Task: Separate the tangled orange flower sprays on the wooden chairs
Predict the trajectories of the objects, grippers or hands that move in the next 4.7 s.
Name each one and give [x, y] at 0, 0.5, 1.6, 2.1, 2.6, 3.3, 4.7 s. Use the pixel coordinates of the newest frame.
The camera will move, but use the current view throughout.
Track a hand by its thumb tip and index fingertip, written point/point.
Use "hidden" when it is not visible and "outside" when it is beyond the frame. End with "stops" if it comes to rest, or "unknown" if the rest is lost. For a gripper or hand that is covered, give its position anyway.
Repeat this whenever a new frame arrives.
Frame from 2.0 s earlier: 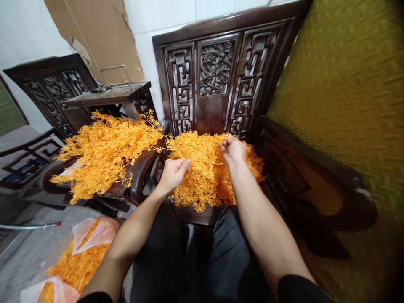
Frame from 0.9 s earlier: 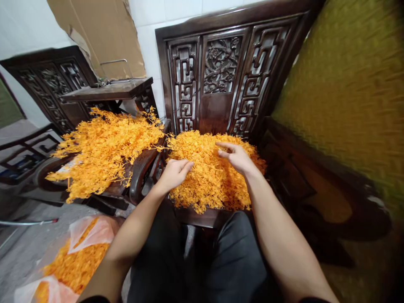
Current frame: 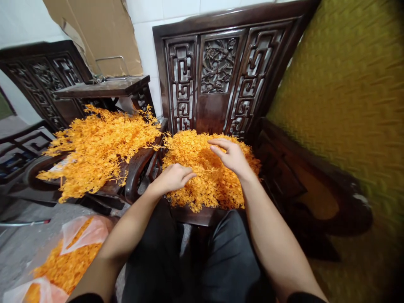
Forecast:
orange flower spray: [203, 172] [201, 177] [194, 167] [197, 168] [189, 158] [184, 148] [186, 147]
left hand: [196, 174]/[188, 180] [194, 172]/[185, 181] [191, 165]/[189, 171] [193, 168]/[190, 175] [183, 154]/[181, 164] [184, 150]/[188, 159] [181, 148]/[183, 157]
right hand: [209, 151]/[207, 147] [219, 139]/[217, 139] [194, 168]/[192, 159] [199, 168]/[195, 162] [221, 141]/[223, 139] [186, 147]/[187, 145] [188, 152]/[196, 141]

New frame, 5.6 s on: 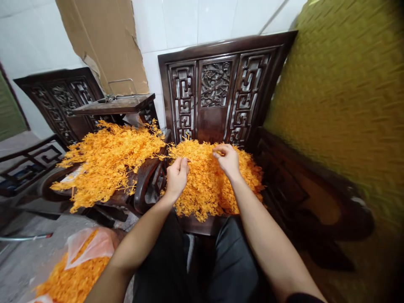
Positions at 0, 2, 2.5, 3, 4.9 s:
right hand: [215, 154]/[215, 151] [248, 272]/[258, 259] unknown

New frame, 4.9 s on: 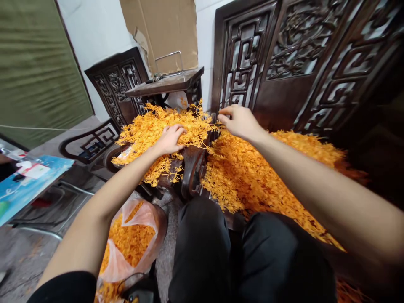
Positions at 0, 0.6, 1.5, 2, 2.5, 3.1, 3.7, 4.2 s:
orange flower spray: [202, 128] [211, 108] [239, 51] [167, 119] hidden hidden hidden hidden
green plant sprig: hidden hidden [223, 100] [223, 100] [223, 100] [246, 91] [246, 92] [176, 55]
left hand: [184, 145]/[186, 132] [181, 145]/[180, 137] [182, 144]/[177, 140] unknown
right hand: [217, 120]/[219, 119] [228, 87]/[234, 87] outside [161, 118]/[164, 123] [204, 75]/[209, 83] [237, 88]/[239, 85] [243, 82]/[238, 83] [174, 58]/[176, 46]

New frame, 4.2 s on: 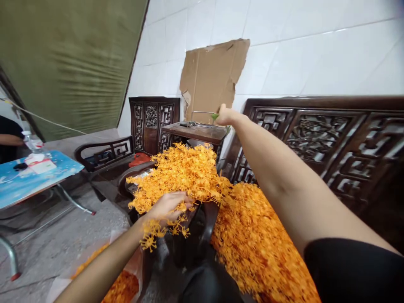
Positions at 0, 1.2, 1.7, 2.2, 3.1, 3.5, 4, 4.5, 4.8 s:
orange flower spray: hidden [223, 138] [308, 183] outside [345, 256] [372, 285] [338, 283] [329, 293] [325, 287]
green plant sprig: [216, 116] [210, 127] stops
left hand: [190, 206]/[194, 204] [209, 173]/[201, 158] [194, 165]/[188, 157] [209, 173]/[203, 155] [300, 218]/[294, 222] [277, 202]/[278, 198] [313, 263]/[315, 257] outside/[327, 286] [337, 299]/[318, 280]
right hand: [215, 120]/[218, 111] [219, 141]/[222, 144] unknown

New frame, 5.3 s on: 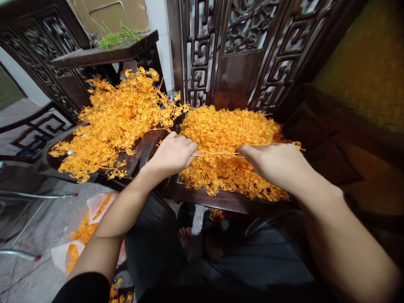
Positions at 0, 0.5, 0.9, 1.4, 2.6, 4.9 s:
orange flower spray: [221, 155] [225, 147] [228, 141] [214, 153] [226, 147] [218, 148]
left hand: [200, 154]/[190, 155] [195, 149]/[184, 148] [204, 147]/[192, 153] [219, 155]/[209, 157] [228, 109]/[215, 107] [215, 141]/[210, 154]
right hand: [246, 157]/[242, 158] [256, 147]/[259, 152] [248, 139]/[253, 152] [216, 142]/[206, 148] [225, 160]/[226, 157] [260, 108]/[263, 110]

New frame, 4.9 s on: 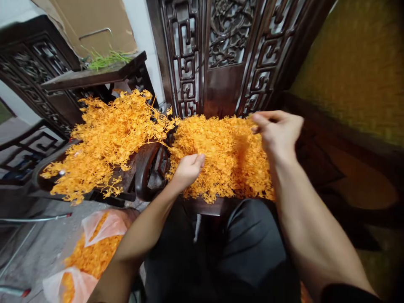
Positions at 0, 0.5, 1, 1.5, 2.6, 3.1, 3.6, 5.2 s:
orange flower spray: [210, 160] [212, 157] [216, 154] [217, 153] [220, 159] [222, 161] [215, 157] [217, 156]
left hand: [207, 153]/[204, 166] [208, 149]/[202, 162] [212, 154]/[206, 166] [219, 160]/[211, 172] [220, 162]/[208, 173] [219, 162]/[205, 173] [212, 153]/[202, 165] [213, 155]/[202, 168]
right hand: [245, 120]/[247, 122] [235, 134]/[234, 127] [222, 125]/[216, 119] [215, 123]/[223, 136] [219, 146]/[213, 146] [247, 127]/[240, 126] [220, 140]/[213, 136] unknown

